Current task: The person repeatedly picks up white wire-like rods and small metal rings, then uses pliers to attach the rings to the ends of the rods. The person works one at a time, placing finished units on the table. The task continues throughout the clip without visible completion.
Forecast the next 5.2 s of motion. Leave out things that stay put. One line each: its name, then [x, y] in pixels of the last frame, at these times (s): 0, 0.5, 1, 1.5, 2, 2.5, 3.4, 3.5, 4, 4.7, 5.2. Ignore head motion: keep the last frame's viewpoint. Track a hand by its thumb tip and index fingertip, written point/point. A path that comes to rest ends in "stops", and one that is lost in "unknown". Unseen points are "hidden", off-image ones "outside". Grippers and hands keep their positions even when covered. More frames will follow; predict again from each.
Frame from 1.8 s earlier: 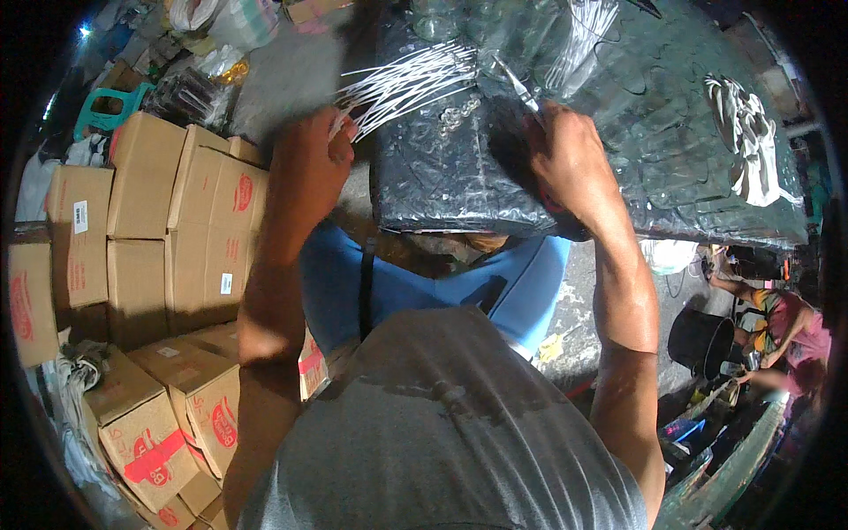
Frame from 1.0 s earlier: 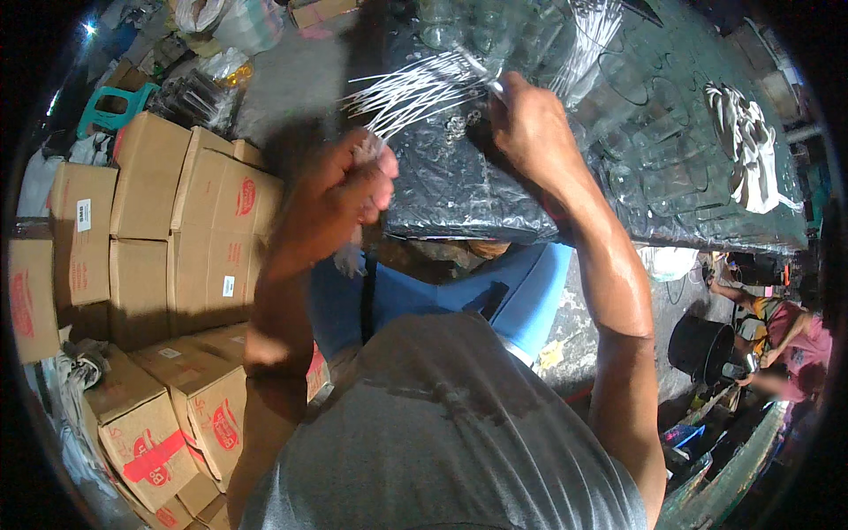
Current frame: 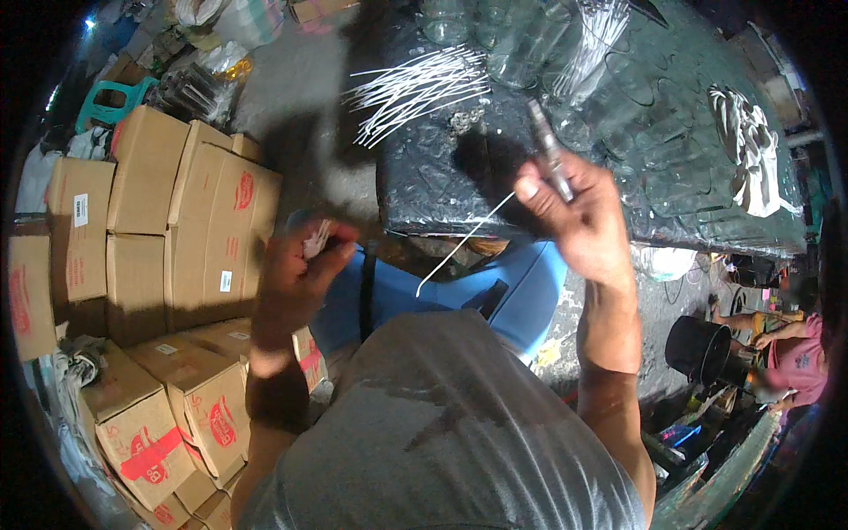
metal needle-nose pliers: [549, 147] [533, 153] [518, 158] [508, 174] [485, 210] [466, 215] [501, 186] [514, 142] [452, 104] [480, 105] [491, 105]
bundle of white rods: [315, 244] [405, 218] [400, 217] [396, 220] [376, 228] [381, 222] [380, 227] [347, 191] [357, 116] [397, 273] [406, 263]
single white rod: [462, 241] [417, 262] [426, 246] [411, 265] [400, 252] [412, 258] [436, 197] [416, 144] hidden hidden hidden
small metal ring: hidden hidden [462, 203] [449, 204] [417, 184] [420, 200] [467, 161] [456, 107] hidden hidden hidden
left hand: [353, 250]/[351, 243] [448, 219]/[449, 218] [450, 216]/[455, 220] [441, 215]/[450, 221] [411, 204]/[415, 176] [418, 210]/[422, 192] [414, 221]/[416, 204] [380, 182]/[376, 172] [366, 125]/[362, 104] [411, 243]/[415, 230] [428, 241]/[428, 231]
right hand: [515, 182]/[523, 182] [485, 191]/[480, 177] [472, 199]/[464, 188] [463, 203]/[454, 196] [487, 238]/[523, 236] [474, 244]/[510, 241] [490, 209]/[513, 205] [528, 176]/[540, 166] [493, 124]/[475, 101] [501, 129]/[499, 115] [494, 135]/[502, 131]

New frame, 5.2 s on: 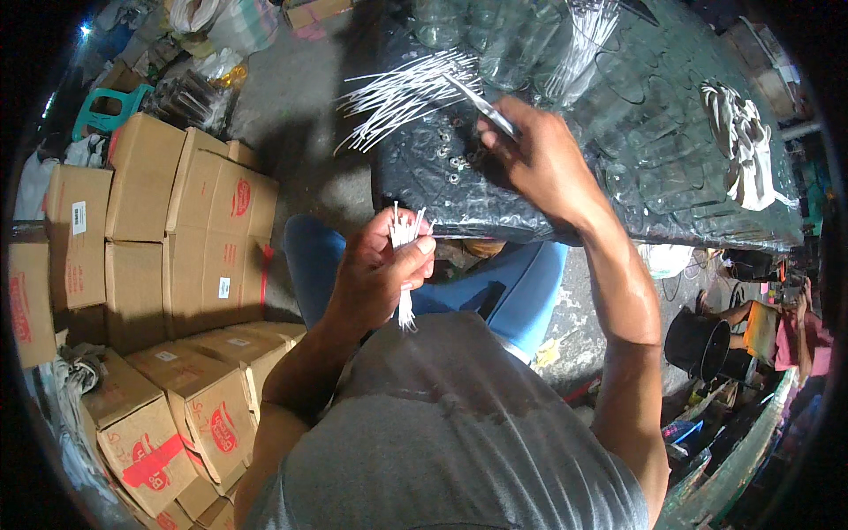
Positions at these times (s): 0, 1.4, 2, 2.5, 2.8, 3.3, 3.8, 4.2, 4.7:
metal needle-nose pliers: [486, 109] [503, 173] [494, 179] [486, 194] [481, 218] [458, 209] [462, 208] [520, 145] [503, 128]
bundle of white rods: [404, 265] [406, 267] [408, 269] [407, 264] [393, 259] [392, 259] [399, 255] [336, 244] [343, 120]
single white rod: hidden [429, 251] [429, 248] [422, 249] [410, 246] [408, 251] [414, 248] [431, 174] hidden
small metal ring: hidden [445, 212] [443, 209] [433, 202] [410, 192] [414, 199] [421, 197] [486, 121] hidden
left hand: [426, 243]/[425, 233] [434, 223]/[440, 227] [436, 220]/[442, 225] [422, 211]/[429, 216] [405, 201]/[410, 205] [415, 211]/[416, 219] [422, 209]/[425, 213] [369, 227]/[375, 225] [361, 116]/[353, 111]
right hand: [490, 138]/[498, 134] [458, 205]/[452, 195] [456, 207]/[447, 198] [452, 215]/[452, 194] [479, 238]/[516, 237] [473, 233]/[504, 229] [458, 251]/[497, 215] [494, 172]/[523, 168] [518, 156]/[518, 141]

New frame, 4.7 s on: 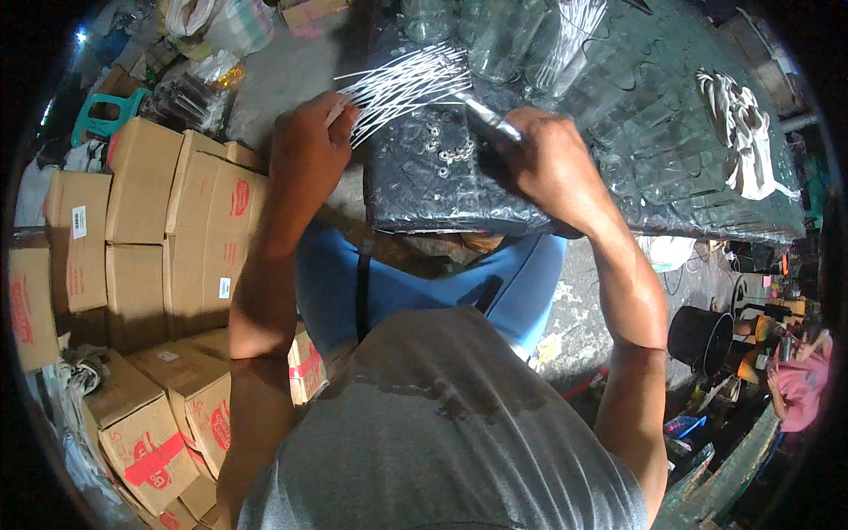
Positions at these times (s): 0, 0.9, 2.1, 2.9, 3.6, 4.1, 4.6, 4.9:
metal needle-nose pliers: [493, 119] [479, 126] [503, 151] [502, 156] [476, 169] [458, 189] [455, 191] [516, 125]
bundle of white rods: [333, 117] [387, 218] [404, 238] [399, 241] [389, 241] [387, 241] [391, 240] [345, 230]
single white rod: hidden [426, 175] [433, 204] [430, 206] [406, 228] [404, 225] [406, 229] [434, 158]
small metal ring: hidden hidden [452, 188] [443, 190] [418, 175] [411, 173] [413, 183] [489, 98]
left hand: [351, 113]/[343, 108] [425, 184]/[429, 176] [439, 203]/[440, 204] [436, 199]/[441, 212] [411, 186]/[418, 193] [404, 184]/[412, 187] [413, 192]/[422, 201] [372, 213]/[378, 206]
right hand: [508, 147]/[508, 132] [467, 155]/[466, 148] [458, 191]/[455, 182] [453, 187]/[443, 180] [456, 202]/[471, 184] [466, 212]/[503, 209] [448, 225]/[482, 192] [493, 143]/[526, 152]

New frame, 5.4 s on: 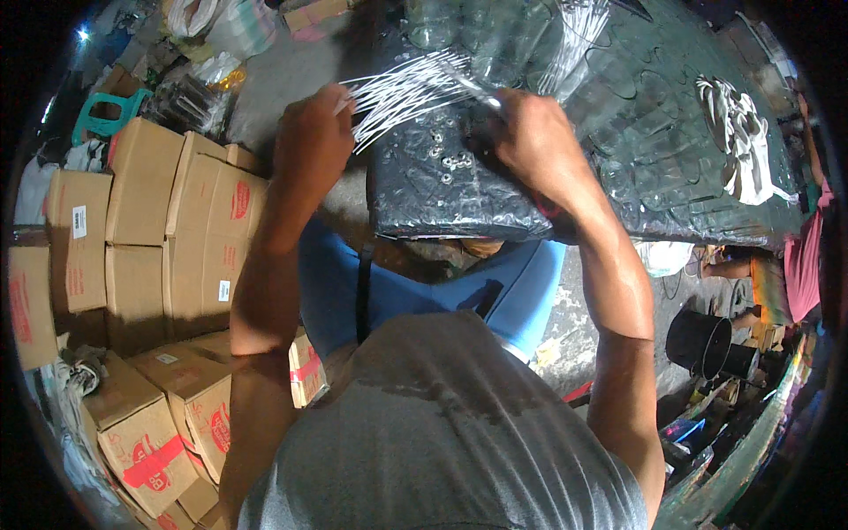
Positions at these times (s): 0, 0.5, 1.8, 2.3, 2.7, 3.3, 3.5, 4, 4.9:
metal needle-nose pliers: [482, 95] [491, 104] [492, 168] [496, 186] [495, 203] [458, 210] [461, 212] [488, 167] [438, 109]
bundle of white rods: [342, 106] [364, 122] [408, 267] [411, 266] [391, 249] [396, 256] [396, 255] [359, 234] [371, 211]
single white rod: hidden hidden [416, 257] [414, 263] [399, 246] [402, 249] [402, 249] [426, 188] hidden
small metal ring: hidden hidden [450, 211] [444, 206] [412, 187] [415, 193] [414, 193] [463, 149] hidden
left hand: [350, 103]/[346, 98] [410, 103]/[403, 99] [439, 220]/[455, 237] [430, 210]/[450, 228] [404, 200]/[421, 209] [416, 209]/[433, 225] [415, 207]/[432, 223] [388, 223]/[402, 226] [393, 172]/[400, 166]
right hand: [498, 124]/[507, 116] [509, 148]/[522, 128] [459, 205]/[453, 204] [457, 207]/[454, 202] [493, 223]/[525, 228] [466, 238]/[500, 227] [460, 239]/[497, 224] [479, 196]/[512, 191] [455, 123]/[459, 110]

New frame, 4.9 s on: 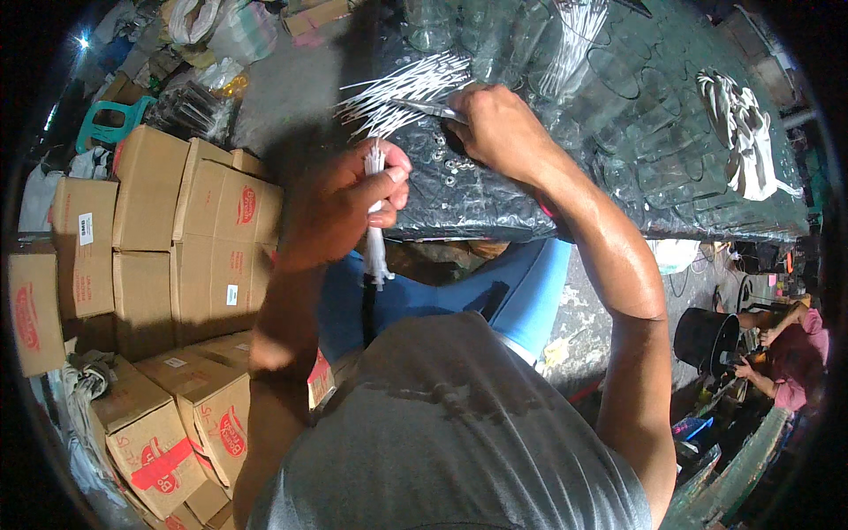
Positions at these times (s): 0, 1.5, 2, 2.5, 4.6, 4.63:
metal needle-nose pliers: [439, 111] [498, 170] [497, 179] [490, 196] [492, 135] [482, 132]
bundle of white rods: [375, 215] [392, 230] [390, 240] [395, 252] [357, 64] [359, 55]
single white rod: hidden [410, 265] [418, 266] [412, 284] hidden hidden
small metal ring: hidden [461, 210] [449, 214] [441, 215] hidden hidden
left hand: [396, 176]/[403, 169] [441, 225]/[440, 218] [439, 228]/[445, 229] [434, 228]/[440, 229] [367, 84]/[360, 66] [365, 74]/[359, 54]
right hand: [457, 125]/[460, 112] [468, 206]/[465, 199] [459, 212]/[452, 204] [455, 218]/[447, 209] [507, 166]/[508, 153] [497, 160]/[497, 149]

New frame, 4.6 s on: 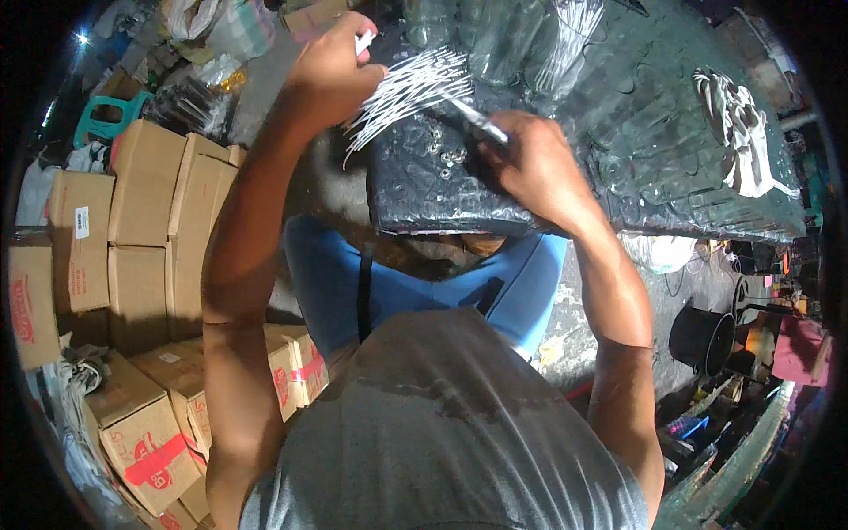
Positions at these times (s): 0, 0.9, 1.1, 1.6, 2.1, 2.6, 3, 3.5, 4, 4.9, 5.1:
metal needle-nose pliers: [481, 122] [491, 115] [477, 151] [471, 155] [502, 144] [496, 146] [492, 161] [457, 183] [452, 176] [452, 185] [474, 166]
bundle of white rods: [362, 44] [413, 223] [415, 226] [417, 227] [415, 231] [414, 232] [413, 229] [391, 223] [393, 223] [395, 225] [383, 223]
single white rod: hidden hidden hidden [422, 237] [421, 248] [420, 248] [419, 247] [405, 242] [406, 241] [406, 239] [397, 239]
small metal ring: hidden hidden hidden [448, 180] [450, 180] [449, 182] [442, 175] [409, 166] [411, 166] [412, 176] [405, 176]
left hand: [368, 62]/[362, 44] [433, 189]/[446, 178] [436, 192]/[439, 188] [438, 192]/[442, 189] [439, 190]/[445, 193] [444, 191]/[448, 198] [433, 183]/[433, 189] [403, 176]/[406, 179] [405, 174]/[406, 181] [410, 187]/[414, 192] [402, 182]/[409, 184]
right hand: [495, 149]/[495, 138] [475, 145]/[475, 141] [466, 180]/[465, 174] [459, 184]/[459, 183] [459, 178]/[456, 172] [458, 180]/[453, 179] [457, 183]/[461, 178] [468, 208]/[504, 207] [468, 197]/[494, 188] [466, 207]/[477, 183] [477, 193]/[474, 167]

